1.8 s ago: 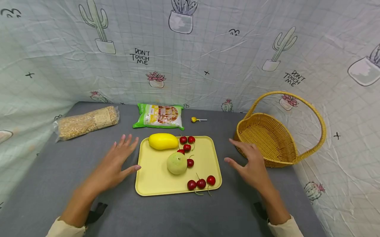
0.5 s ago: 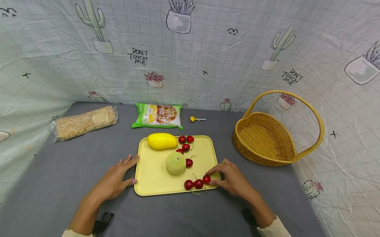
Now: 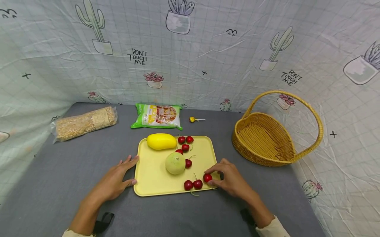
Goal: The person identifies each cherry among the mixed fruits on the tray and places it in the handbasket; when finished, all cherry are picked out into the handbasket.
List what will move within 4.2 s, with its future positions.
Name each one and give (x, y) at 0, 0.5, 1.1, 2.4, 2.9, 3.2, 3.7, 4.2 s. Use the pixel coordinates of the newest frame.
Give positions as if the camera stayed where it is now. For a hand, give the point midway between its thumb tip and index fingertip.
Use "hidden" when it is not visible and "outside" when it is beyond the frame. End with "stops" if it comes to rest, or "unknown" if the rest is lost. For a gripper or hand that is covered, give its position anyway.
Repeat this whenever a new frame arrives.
red cherry: (207, 178) (213, 170) (226, 153) (245, 133) (249, 129) (249, 129) (248, 130) (247, 132)
right hand: (206, 180) (212, 171) (225, 155) (244, 134) (248, 129) (249, 128) (248, 130) (246, 132)

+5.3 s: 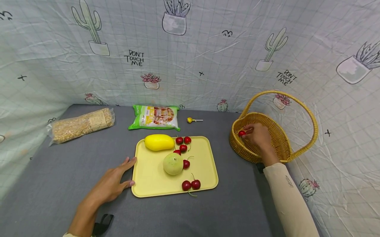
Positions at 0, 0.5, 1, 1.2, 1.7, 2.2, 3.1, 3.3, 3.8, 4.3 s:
red cherry: (196, 184) (196, 184) (196, 184) (196, 184) (196, 184) (196, 184) (196, 182) (197, 181) (203, 173) (211, 163)
right hand: (243, 133) (245, 129) (236, 134) (231, 142) (214, 162) (200, 179) (194, 185) (195, 184) (201, 176) (210, 166)

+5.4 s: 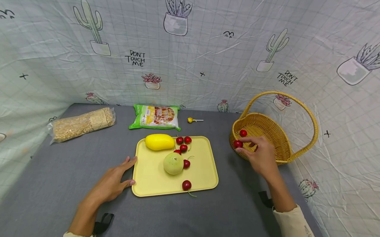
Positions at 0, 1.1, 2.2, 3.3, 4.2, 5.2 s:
red cherry: (237, 144) (249, 133) (250, 137) stops
right hand: (237, 145) (249, 133) (250, 137) (250, 133) (227, 147) (194, 177)

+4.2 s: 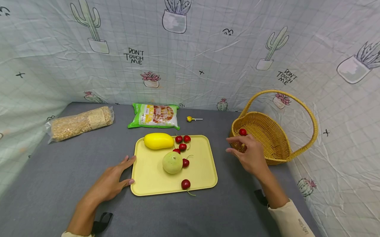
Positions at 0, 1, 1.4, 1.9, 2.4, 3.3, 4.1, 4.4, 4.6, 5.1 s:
red cherry: (186, 184) (186, 184) (186, 184) (186, 184) (191, 177) (209, 162) (229, 148) (235, 145) (239, 144) (250, 139)
right hand: (226, 146) (193, 176) (186, 184) (183, 186) (189, 180) (207, 164) (229, 150) (234, 147) (238, 145) (249, 139)

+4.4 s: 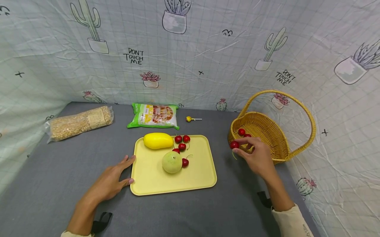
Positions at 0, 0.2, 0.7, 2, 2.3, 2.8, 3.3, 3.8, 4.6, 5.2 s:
red cherry: (234, 145) (238, 143) (249, 138) (256, 132) (256, 135) (256, 138) stops
right hand: (234, 146) (238, 144) (248, 138) (256, 132) (256, 135) (256, 138) (256, 139) (256, 134) (238, 136) (223, 145)

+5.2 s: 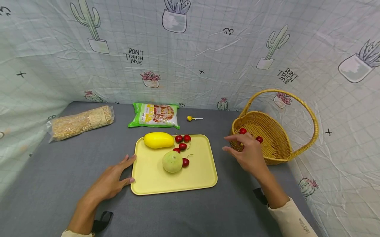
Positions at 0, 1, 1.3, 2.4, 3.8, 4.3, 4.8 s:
red cherry: (186, 162) (186, 162) (186, 162) (187, 164) (213, 149) (224, 142) (233, 138)
right hand: (223, 144) (193, 161) (188, 163) (184, 166) (211, 152) (223, 144) (232, 139)

